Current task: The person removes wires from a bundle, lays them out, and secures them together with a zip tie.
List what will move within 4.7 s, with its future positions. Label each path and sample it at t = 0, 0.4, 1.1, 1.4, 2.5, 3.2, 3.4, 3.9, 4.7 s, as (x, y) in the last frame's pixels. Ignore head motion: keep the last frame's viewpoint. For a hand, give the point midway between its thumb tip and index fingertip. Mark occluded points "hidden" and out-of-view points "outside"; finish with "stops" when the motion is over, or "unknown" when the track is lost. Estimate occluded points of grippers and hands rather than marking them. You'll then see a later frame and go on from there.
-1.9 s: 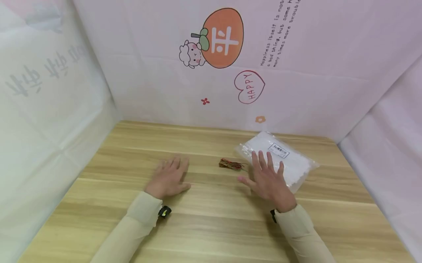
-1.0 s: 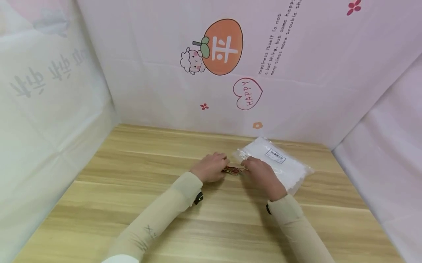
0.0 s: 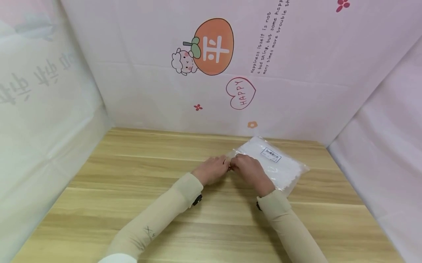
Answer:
bundle of colored wires: (230, 168) (227, 169) (209, 172) (208, 173) (188, 171) (174, 173) (173, 172) (169, 173) (159, 176)
dark brown wire: hidden hidden (220, 172) (215, 175) (214, 172) (212, 173) (213, 173) (214, 173) (225, 185)
left hand: (231, 167) (227, 174) (210, 176) (207, 177) (190, 176) (176, 177) (174, 177) (174, 179) (170, 178)
right hand: (235, 169) (231, 170) (238, 173) (226, 177) (246, 174) (255, 175) (258, 174) (263, 175) (276, 179)

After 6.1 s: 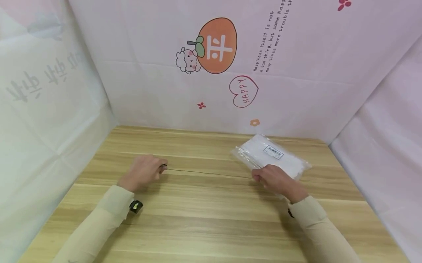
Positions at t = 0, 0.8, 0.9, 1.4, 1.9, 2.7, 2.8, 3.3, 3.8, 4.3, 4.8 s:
bundle of colored wires: (163, 167) (159, 167) (158, 167) (172, 167) (192, 171) (203, 178) (202, 179) (204, 176) (203, 177) (195, 171) (188, 167)
left hand: (166, 170) (168, 171) (165, 171) (174, 171) (193, 175) (205, 181) (205, 181) (204, 180) (204, 181) (197, 175) (192, 172)
right hand: (267, 180) (258, 177) (257, 177) (247, 176) (224, 177) (210, 182) (211, 182) (216, 177) (215, 181) (233, 168) (242, 165)

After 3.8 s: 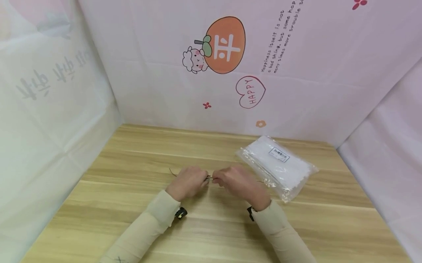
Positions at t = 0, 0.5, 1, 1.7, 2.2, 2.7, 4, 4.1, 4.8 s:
bundle of colored wires: (207, 178) (199, 172) (193, 168) (200, 174) (201, 173) hidden hidden hidden hidden
green wire: hidden (217, 171) (218, 166) (226, 168) (230, 168) (224, 161) (228, 168) (227, 167) (220, 169)
left hand: (209, 182) (201, 176) (196, 173) (206, 177) (212, 176) (202, 163) (200, 175) (195, 175) (181, 175)
right hand: (219, 182) (238, 170) (247, 168) (254, 168) (257, 166) (254, 166) (264, 166) stops

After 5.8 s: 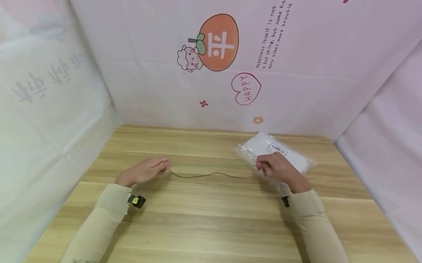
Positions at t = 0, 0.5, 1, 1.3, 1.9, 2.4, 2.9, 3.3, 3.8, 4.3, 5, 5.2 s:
bundle of colored wires: hidden hidden (167, 174) (172, 171) (173, 168) (171, 169) (170, 170) (168, 170) (170, 170) hidden hidden hidden
green wire: (214, 165) (216, 166) (218, 168) (220, 168) (219, 167) (219, 164) (218, 163) (219, 166) (219, 165) (220, 166) (228, 157) (215, 159)
left hand: (171, 167) (177, 171) (175, 178) (177, 176) (180, 171) (179, 168) (177, 168) (177, 172) (180, 173) (178, 176) (165, 174) (169, 172)
right hand: (265, 166) (268, 167) (272, 168) (273, 168) (271, 169) (272, 167) (272, 168) (271, 168) (271, 167) (272, 168) (281, 164) (276, 167)

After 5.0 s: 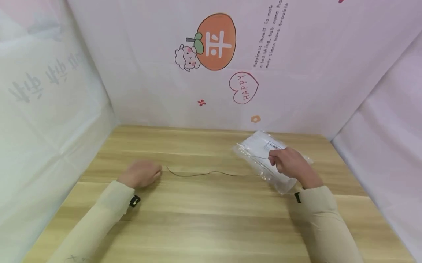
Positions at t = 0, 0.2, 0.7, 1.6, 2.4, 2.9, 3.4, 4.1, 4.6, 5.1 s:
bundle of colored wires: hidden hidden (172, 169) (197, 174) (207, 175) (207, 180) (199, 177) (197, 174) (193, 174) (185, 169)
green wire: (226, 156) (214, 158) stops
left hand: (163, 174) (167, 171) (178, 172) (203, 177) (210, 181) (213, 184) (206, 181) (206, 179) (200, 174) (192, 172)
right hand: (278, 162) (273, 166) (259, 170) (226, 175) (220, 177) (216, 181) (226, 176) (230, 179) (237, 179) (245, 176)

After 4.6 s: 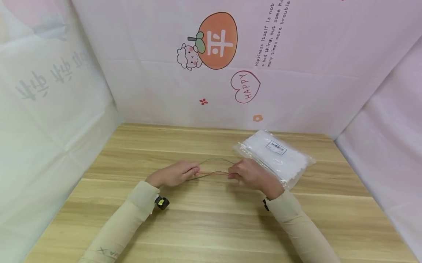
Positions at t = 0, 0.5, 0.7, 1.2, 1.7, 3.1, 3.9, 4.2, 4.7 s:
bundle of colored wires: (194, 172) (186, 167) (180, 169) (180, 174) (174, 174) (161, 166) (183, 172) (192, 173) (205, 175)
red-orange wire: (214, 173) (215, 171) (216, 172) (218, 172) (216, 170) (228, 160) (210, 175) stops
left hand: (201, 173) (193, 170) (187, 171) (189, 180) (184, 176) (170, 169) (190, 176) (199, 176) (213, 178)
right hand: (237, 178) (245, 175) (251, 175) (254, 173) (255, 172) (261, 171) (245, 167) (233, 171) (212, 177)

